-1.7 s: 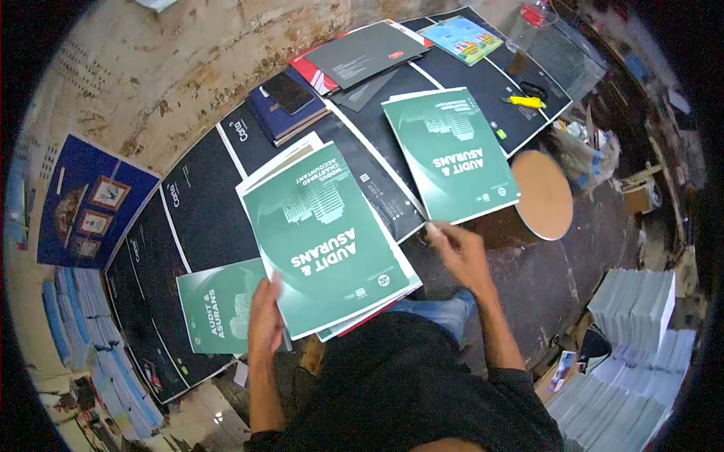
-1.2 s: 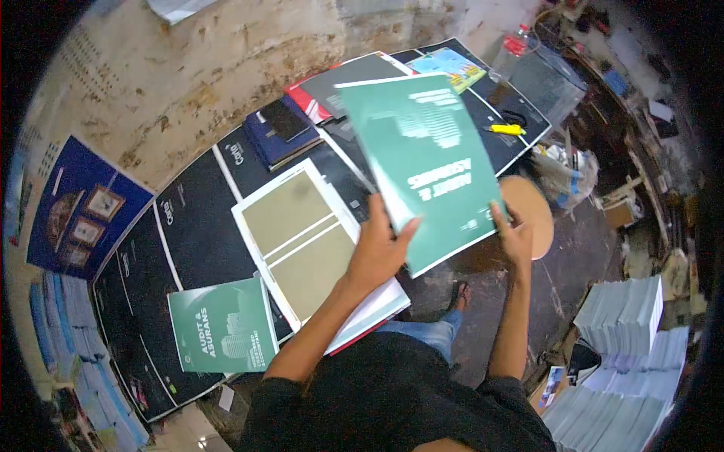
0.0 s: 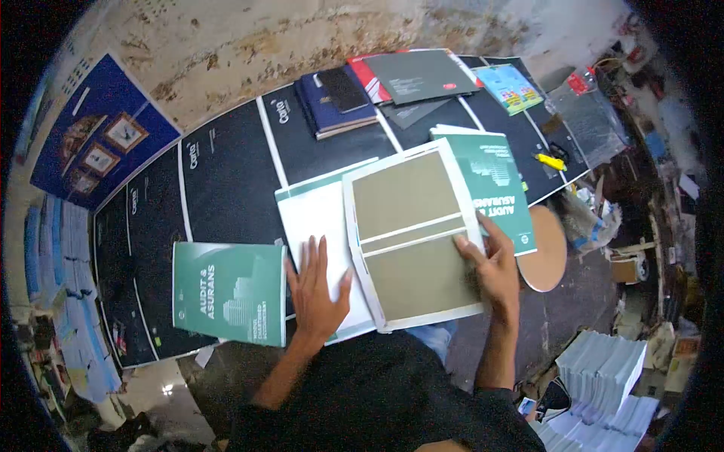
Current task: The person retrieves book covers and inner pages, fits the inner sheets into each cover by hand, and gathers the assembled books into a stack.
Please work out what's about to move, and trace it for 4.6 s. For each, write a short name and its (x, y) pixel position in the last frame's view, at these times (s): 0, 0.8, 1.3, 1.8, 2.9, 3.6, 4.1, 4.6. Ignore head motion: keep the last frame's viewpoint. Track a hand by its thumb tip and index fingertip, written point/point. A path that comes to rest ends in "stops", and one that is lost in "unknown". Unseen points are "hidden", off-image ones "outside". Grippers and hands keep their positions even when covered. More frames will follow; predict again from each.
green Audit & Asurans book: (230, 292) (230, 292) (230, 292) (230, 292) (230, 292) (221, 294) (209, 294) (205, 297)
red and white cover with olive inside: (414, 234) (412, 74) (412, 74) (412, 74) (412, 74) (412, 74) (412, 74) hidden
white sheet with olive panels and red back: hidden hidden (372, 332) (447, 315) (383, 247) (367, 245) (385, 205) (410, 79)
thick stack of green covers: (320, 243) (320, 243) (356, 255) (396, 257) (319, 248) stops
left hand: (350, 275)/(321, 239) (347, 288)/(316, 252) (319, 317)/(329, 303) (378, 332)/(387, 291) (291, 210)/(266, 200) (280, 344)/(270, 307) (240, 352)/(221, 335) (276, 308)/(258, 293)
right hand: (459, 238)/(468, 214) (435, 160)/(434, 141) (425, 296)/(423, 276) (407, 293)/(435, 272) (428, 272)/(430, 271) (406, 227)/(401, 232) (441, 208)/(442, 196) (445, 114)/(469, 96)

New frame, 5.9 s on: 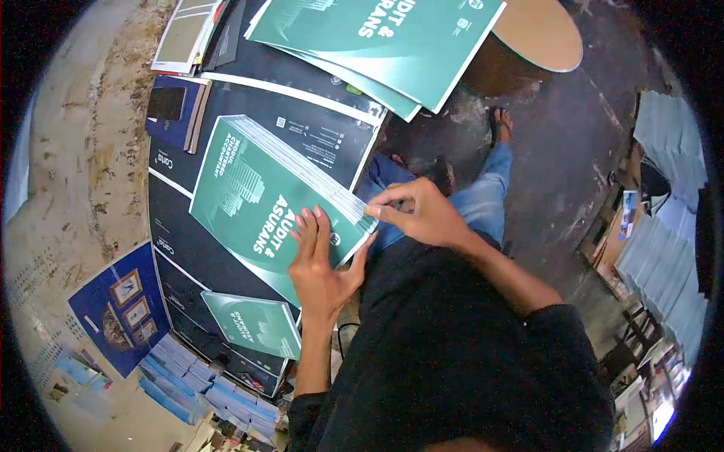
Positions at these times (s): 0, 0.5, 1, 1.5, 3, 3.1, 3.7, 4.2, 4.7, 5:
thick stack of green covers: (277, 206) (274, 205) (267, 216) (252, 234) (252, 234) (252, 234) (252, 234) (280, 204) (268, 209) (276, 208)
bundle of green covers: hidden hidden hidden (247, 172) outside hidden (352, 19) (365, 29) stops
left hand: (364, 241)/(318, 209) (355, 246)/(322, 206) (229, 298)/(224, 276) (330, 251)/(293, 225) (361, 249)/(283, 216) (372, 254)/(299, 217) (373, 232)/(321, 201) (367, 233)/(325, 201) (291, 261)/(273, 233) (217, 298)/(211, 284)
right hand: (373, 211)/(371, 207) (373, 227)/(364, 215) (326, 274)/(303, 269) (341, 229)/(320, 190) outside outside (440, 90)/(385, 45) (373, 207)/(370, 203) (351, 255)/(322, 250) (312, 268)/(289, 250)

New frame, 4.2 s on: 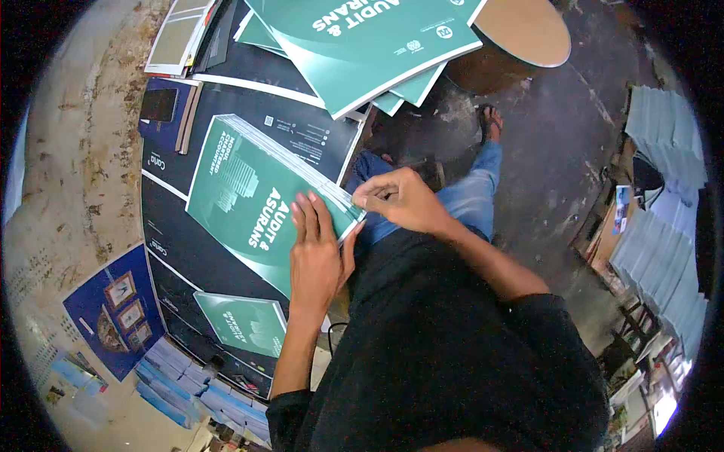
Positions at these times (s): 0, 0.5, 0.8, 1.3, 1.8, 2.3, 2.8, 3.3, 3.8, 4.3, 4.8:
thick stack of green covers: (269, 201) (257, 206) (266, 206) (267, 202) (267, 202) (267, 202) (267, 202) (271, 199) (253, 201) (259, 207) (250, 225)
bundle of green covers: hidden hidden hidden (231, 176) (294, 85) (319, 19) (347, 35) stops
left hand: (354, 227)/(312, 196) (279, 256)/(262, 229) (209, 296)/(203, 283) (320, 232)/(282, 209) unknown
right hand: (360, 202)/(357, 198) (338, 248)/(309, 244) (301, 263)/(278, 246) (318, 227)/(291, 191) (352, 138)/(367, 123) (403, 41)/outside (390, 167)/(366, 149) (358, 204)/(359, 203) (351, 231)/(322, 228) (316, 247)/(274, 236) (349, 173)/(335, 158)

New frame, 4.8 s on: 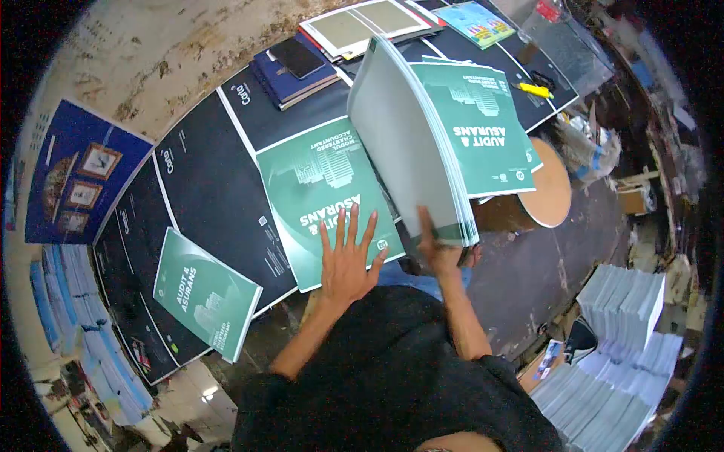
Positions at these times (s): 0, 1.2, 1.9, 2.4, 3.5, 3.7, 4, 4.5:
thick stack of green covers: (324, 201) (346, 196) (352, 199) (355, 199) (349, 198) (339, 203) (323, 202) (317, 212)
bundle of green covers: (412, 145) (474, 151) stops
left hand: (384, 248)/(373, 212) (394, 258)/(383, 216) (385, 257)/(387, 217) (387, 257)/(390, 217) (332, 237)/(325, 221) (260, 302)/(274, 296) (304, 289)/(314, 278) (301, 271)/(302, 263)
right hand: (430, 216)/(430, 200) (420, 242)/(415, 235) (413, 249)/(405, 245) (414, 246)/(405, 243) (386, 265)/(379, 243) (354, 271)/(342, 245) (359, 267)/(344, 223) (427, 209)/(434, 204)

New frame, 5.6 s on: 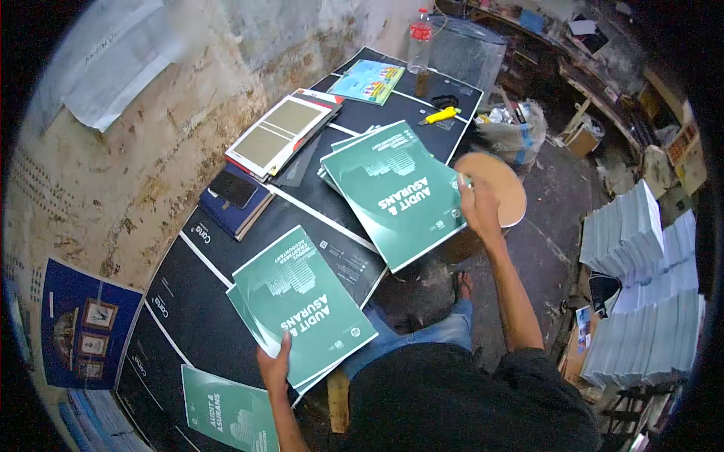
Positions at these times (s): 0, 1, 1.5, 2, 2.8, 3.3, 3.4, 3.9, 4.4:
thick stack of green covers: (301, 305) (300, 315) (290, 327) (259, 311) (280, 298) (285, 300) (281, 286) stops
bundle of green covers: (396, 194) (346, 203) hidden hidden hidden hidden hidden hidden hidden
left hand: (287, 335)/(273, 330) (272, 345)/(268, 346) (245, 354)/(273, 343) (261, 334)/(228, 311) (239, 348)/(203, 314) (260, 336)/(228, 325) (257, 331)/(229, 324) (259, 334)/(234, 330) (264, 333)/(213, 327)
right hand: (457, 184)/(467, 179) (386, 216)/(397, 186) (337, 334)/(341, 318) (324, 276)/(333, 213) (344, 278)/(338, 220) (331, 290)/(325, 247) (336, 283)/(330, 259) (346, 283)/(349, 254) (347, 274)/(355, 242)

